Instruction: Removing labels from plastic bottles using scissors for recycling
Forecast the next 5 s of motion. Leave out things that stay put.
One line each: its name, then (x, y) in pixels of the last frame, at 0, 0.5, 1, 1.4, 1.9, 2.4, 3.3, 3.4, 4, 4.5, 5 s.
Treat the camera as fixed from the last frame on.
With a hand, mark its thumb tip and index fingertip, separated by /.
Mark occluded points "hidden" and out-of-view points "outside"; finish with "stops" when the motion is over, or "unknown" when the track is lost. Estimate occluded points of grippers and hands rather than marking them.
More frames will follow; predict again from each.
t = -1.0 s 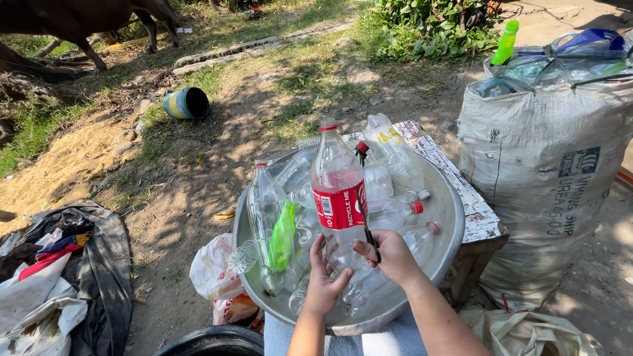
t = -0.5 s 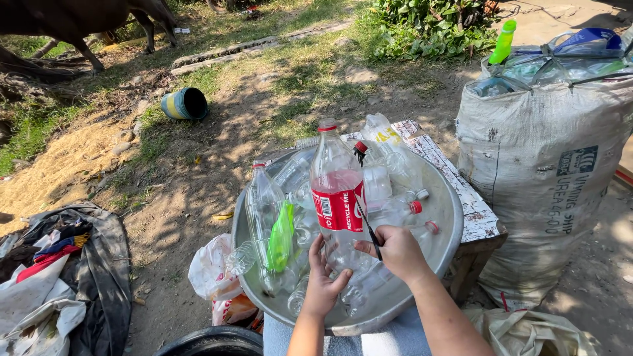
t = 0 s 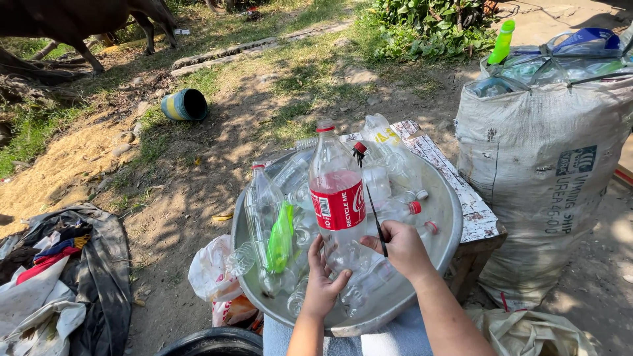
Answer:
black-handled scissors: (379, 227) (393, 209) (391, 206) (391, 204) (390, 204) (385, 205) (387, 217) (388, 214) (388, 222) (398, 219) (372, 234)
right hand: (360, 241)/(383, 250) (365, 222)/(375, 206) (362, 214)/(380, 195) (359, 214)/(381, 192) (362, 208)/(382, 190) (358, 209)/(380, 189) (359, 224)/(380, 200) (360, 221)/(382, 199) (360, 230)/(382, 206) (365, 232)/(376, 214) (365, 263)/(374, 261)

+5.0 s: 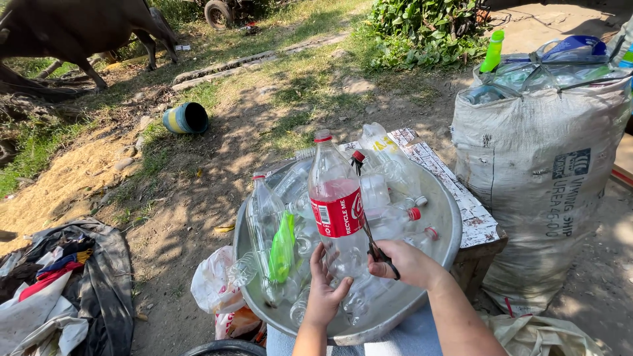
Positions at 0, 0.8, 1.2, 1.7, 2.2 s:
right hand: (365, 271)/(374, 268) (367, 277)/(382, 270) (363, 265)/(373, 263) (356, 252)/(369, 257) (355, 253)/(370, 258)

